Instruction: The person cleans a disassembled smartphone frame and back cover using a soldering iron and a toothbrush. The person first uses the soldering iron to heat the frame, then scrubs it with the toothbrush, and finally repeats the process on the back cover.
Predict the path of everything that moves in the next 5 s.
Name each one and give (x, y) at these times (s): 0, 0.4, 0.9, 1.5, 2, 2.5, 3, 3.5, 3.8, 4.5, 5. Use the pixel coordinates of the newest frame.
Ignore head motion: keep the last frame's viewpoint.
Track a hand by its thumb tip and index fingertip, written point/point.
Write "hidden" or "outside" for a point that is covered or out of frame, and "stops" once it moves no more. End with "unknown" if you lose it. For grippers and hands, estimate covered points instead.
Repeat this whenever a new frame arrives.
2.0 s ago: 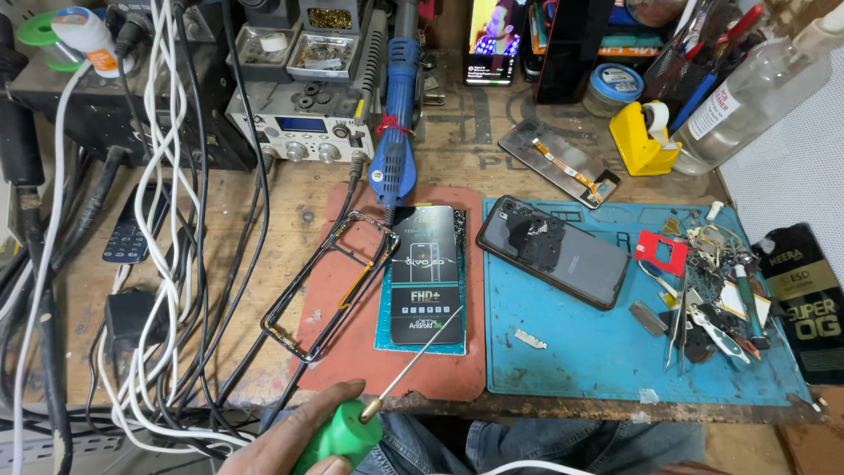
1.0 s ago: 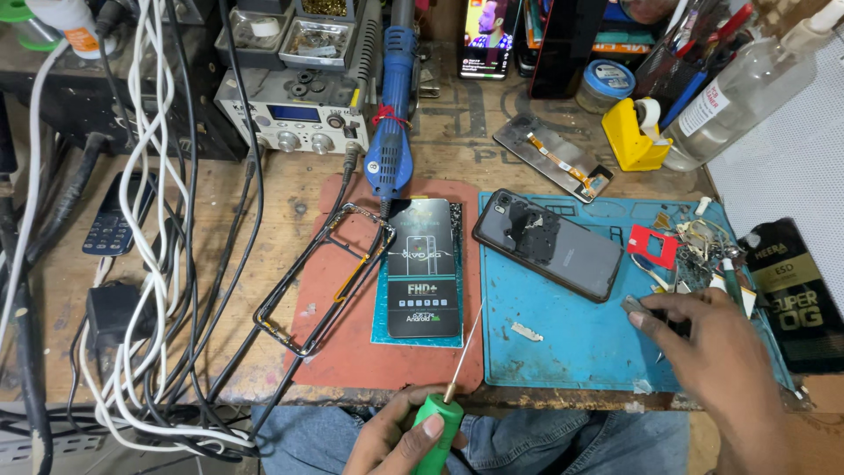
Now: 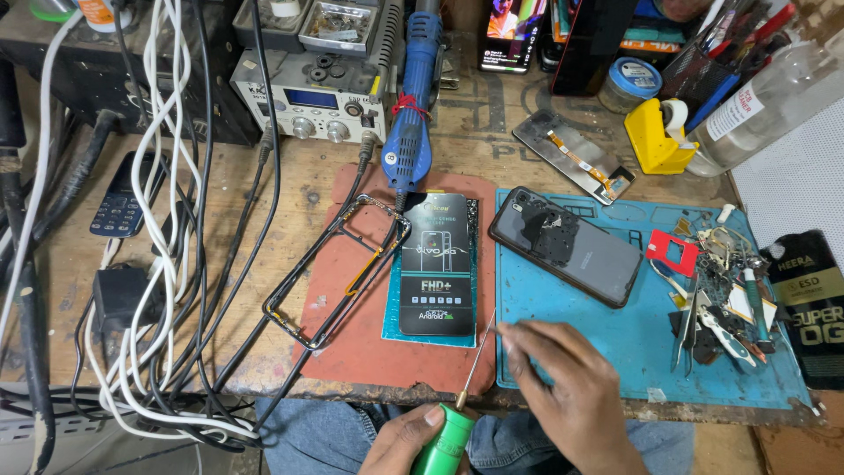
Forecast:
green-handled rotary tool with metal rod: (446, 439) (446, 426) (437, 410) (462, 406) (448, 405) (493, 434) (458, 424) (471, 438) (449, 432) (445, 424) (436, 348)
small rectangular metal blade: (504, 329) (479, 346) (502, 286) (523, 296) (615, 309) stops
left hand: (437, 406)/(465, 414) (434, 405)/(454, 403) (440, 397)/(457, 387) (464, 397)/(476, 377) (474, 420)/(450, 367) (492, 441)/(510, 426) (442, 430)/(466, 402) (476, 421)/(475, 429) (447, 446)/(465, 421) (448, 428)/(444, 394) (444, 344)/(431, 301)
right hand: (510, 351)/(508, 325) (493, 348)/(490, 321) (513, 311)/(518, 289) (526, 323)/(530, 299) (617, 317)/(631, 302) (595, 363)/(557, 355) (627, 328)/(581, 295) (550, 345)/(520, 343) (496, 362)/(467, 367) (504, 399)/(470, 366) (474, 382)/(430, 329)

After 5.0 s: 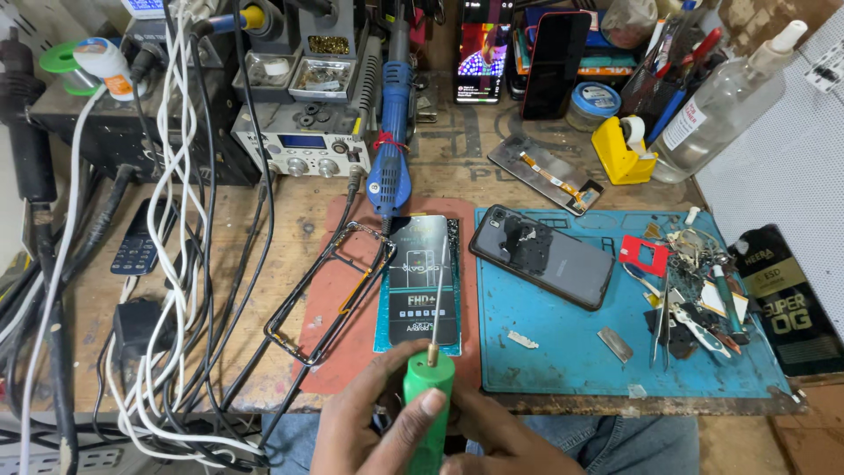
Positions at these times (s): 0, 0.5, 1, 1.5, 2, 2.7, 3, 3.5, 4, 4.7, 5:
green-handled rotary tool with metal rod: (427, 402) (403, 377) (546, 342) (553, 343) (558, 337) (536, 346) (543, 348) (540, 360) (539, 359) (543, 357) (536, 353)
dark hollow smartphone frame with orange flex cable: (331, 293) (331, 293) (354, 271) (355, 268) (343, 257) (361, 232) (356, 232) (353, 232) (357, 230) (359, 229) (372, 233)
left hand: (434, 400)/(422, 351) (402, 346)/(392, 309) (388, 299)/(324, 247) (370, 293)/(316, 241) (280, 253)/(348, 203) (297, 238)/(386, 191) (288, 243)/(379, 188) (289, 249)/(382, 186) (294, 250)/(390, 183) (311, 256)/(398, 192) (330, 257)/(418, 204)
right hand: (466, 441)/(423, 379) (467, 400)/(442, 345) (512, 356)/(528, 297) (517, 352)/(530, 307) (531, 343)/(544, 309) (528, 370)/(546, 329) (534, 373)/(553, 333) (538, 384)/(555, 341) (534, 383)/(551, 344) (538, 381)/(558, 341) (534, 378)/(553, 335)

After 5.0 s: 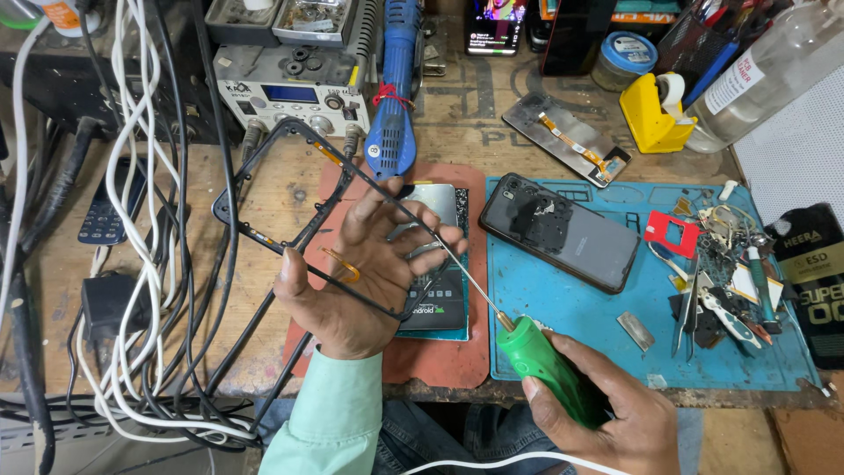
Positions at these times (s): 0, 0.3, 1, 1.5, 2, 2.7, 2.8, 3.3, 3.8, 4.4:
green-handled rotary tool with metal rod: (538, 359) (531, 350) (553, 373) (544, 366) (540, 364) (539, 365) (538, 361) (530, 352) (525, 346) (522, 352)
dark hollow smartphone frame with orange flex cable: (336, 223) (362, 228) (363, 226) (380, 234) (377, 232) (377, 240) (379, 238) (385, 241) (389, 239) (395, 260)
left hand: (282, 252)/(401, 183) (315, 259)/(418, 194) (272, 241)/(417, 198) (292, 229)/(416, 184) (289, 233)/(410, 185) (265, 239)/(415, 192) (269, 239)/(417, 191) (282, 231)/(417, 191) (284, 227)/(406, 179) (319, 245)/(366, 153)
right hand: (534, 389)/(558, 338) (526, 378)/(550, 331) (546, 398)/(570, 358) (535, 390)/(562, 347) (530, 392)/(559, 349) (533, 391)/(561, 349) (531, 387)/(559, 345) (519, 375)/(543, 328) (516, 371)/(537, 326) (519, 378)/(541, 333)

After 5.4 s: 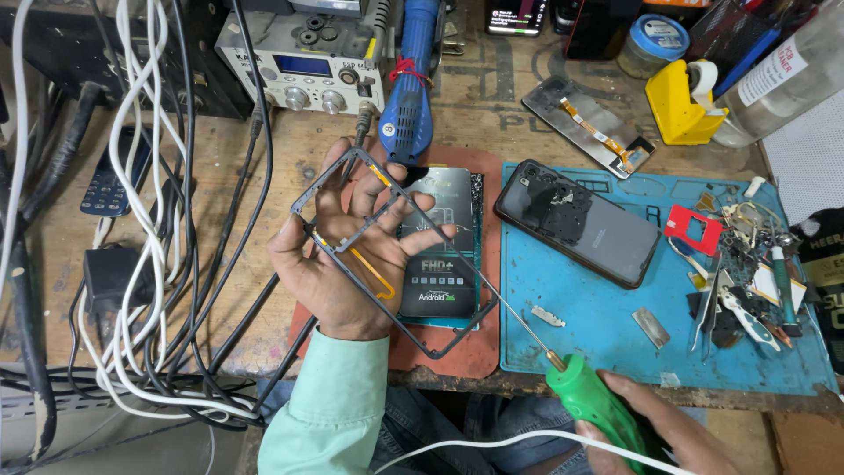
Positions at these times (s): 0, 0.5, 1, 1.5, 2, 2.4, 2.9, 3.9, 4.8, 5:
green-handled rotary tool with metal rod: (589, 397) (602, 412) (597, 403) (594, 399) (590, 397) (586, 396) (589, 386) (508, 289) (569, 368) (568, 367)
dark hollow smartphone frame with orange flex cable: (393, 253) (388, 252) (389, 251) (384, 247) (385, 249) (388, 247) (381, 245) (376, 212) (358, 202) (357, 201)
left hand: (290, 211)/(346, 143) (278, 221)/(337, 145) (279, 222)/(340, 150) (274, 219)/(346, 153) (276, 221)/(347, 156) (281, 218)/(353, 157) (273, 222)/(347, 158) (291, 205)/(418, 155) (278, 218)/(415, 151) (276, 219)/(418, 158)
right hand: (582, 424)/(600, 375) (629, 464)/(620, 405) (601, 430)/(617, 386) (594, 426)/(608, 379) (589, 423)/(601, 374) (585, 424)/(603, 382) (676, 454)/(591, 374) (534, 273)/(489, 250) (560, 390)/(579, 341) (560, 390)/(579, 339)

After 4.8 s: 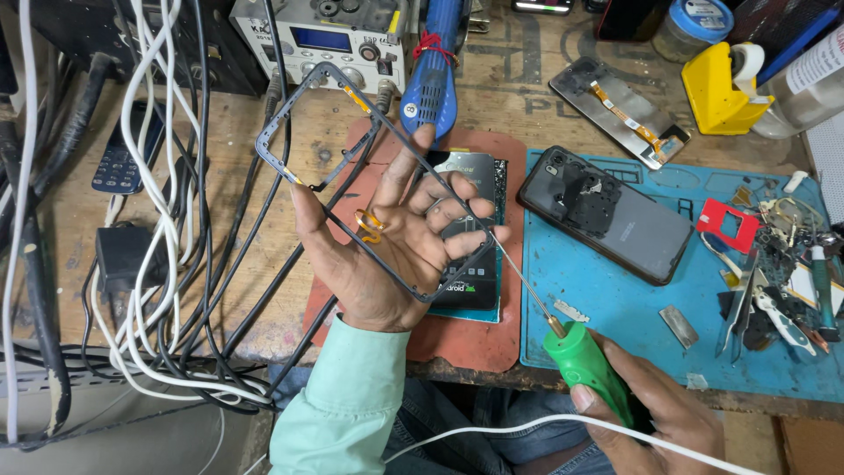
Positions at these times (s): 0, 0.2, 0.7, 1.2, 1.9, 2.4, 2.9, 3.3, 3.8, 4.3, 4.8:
green-handled rotary tool with metal rod: (585, 364) (584, 364) (577, 359) (560, 344) (539, 324) (540, 328) (541, 330) (538, 322) (545, 302) (536, 297) (519, 306)
dark hollow smartphone frame with orange flex cable: (373, 185) (372, 183) (369, 183) (386, 189) (397, 191) (395, 189) (397, 191) (403, 194) (419, 202) (437, 209) (455, 214)
left hand: (289, 199)/(435, 132) (286, 201)/(438, 140) (283, 200)/(434, 136) (300, 197)/(455, 162) (316, 197)/(473, 175) (315, 198)/(468, 174) (313, 195)/(472, 179) (319, 197)/(480, 186) (340, 212)/(486, 187) (345, 203)/(507, 204) (370, 191)/(527, 212)
right hand: (576, 387)/(597, 338) (575, 387)/(596, 335) (570, 387)/(589, 333) (554, 372)/(575, 315) (524, 345)/(546, 286) (526, 350)/(542, 288) (528, 353)/(549, 296) (525, 348)/(545, 287) (537, 331)/(548, 269) (530, 328)/(543, 264) (511, 338)/(526, 272)

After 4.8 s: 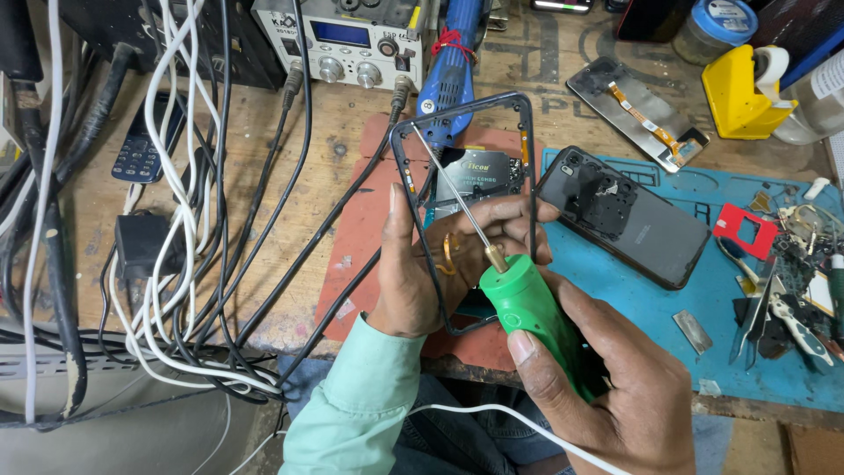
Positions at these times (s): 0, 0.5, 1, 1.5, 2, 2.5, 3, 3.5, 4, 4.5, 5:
green-handled rotary tool with metal rod: (530, 310) (560, 309) (551, 306) (539, 337) (550, 371) (546, 364) (552, 359) (595, 328) (604, 295) (583, 312) (592, 343)
dark hollow smartphone frame with orange flex cable: (468, 215) (462, 212) (472, 220) (464, 215) (460, 206) (459, 206) (463, 209) (489, 226) (494, 230) (483, 223) (473, 210)
left hand: (383, 189)/(541, 214) (380, 193)/(533, 205) (383, 185)/(543, 208) (372, 180)/(537, 212) (367, 175)/(534, 199) (367, 175)/(533, 201) (370, 175)/(536, 206) (401, 178)/(550, 231) (409, 184)/(544, 240) (395, 180)/(545, 224) (385, 168)/(546, 214)
right hand: (522, 342)/(539, 276) (552, 343)/(568, 275) (542, 342)/(560, 272) (529, 369)/(552, 300) (536, 399)/(563, 326) (535, 395)/(561, 323) (535, 386)/(561, 309) (576, 372)/(614, 281) (580, 329)/(618, 248) (571, 350)/(608, 272) (581, 390)/(604, 304)

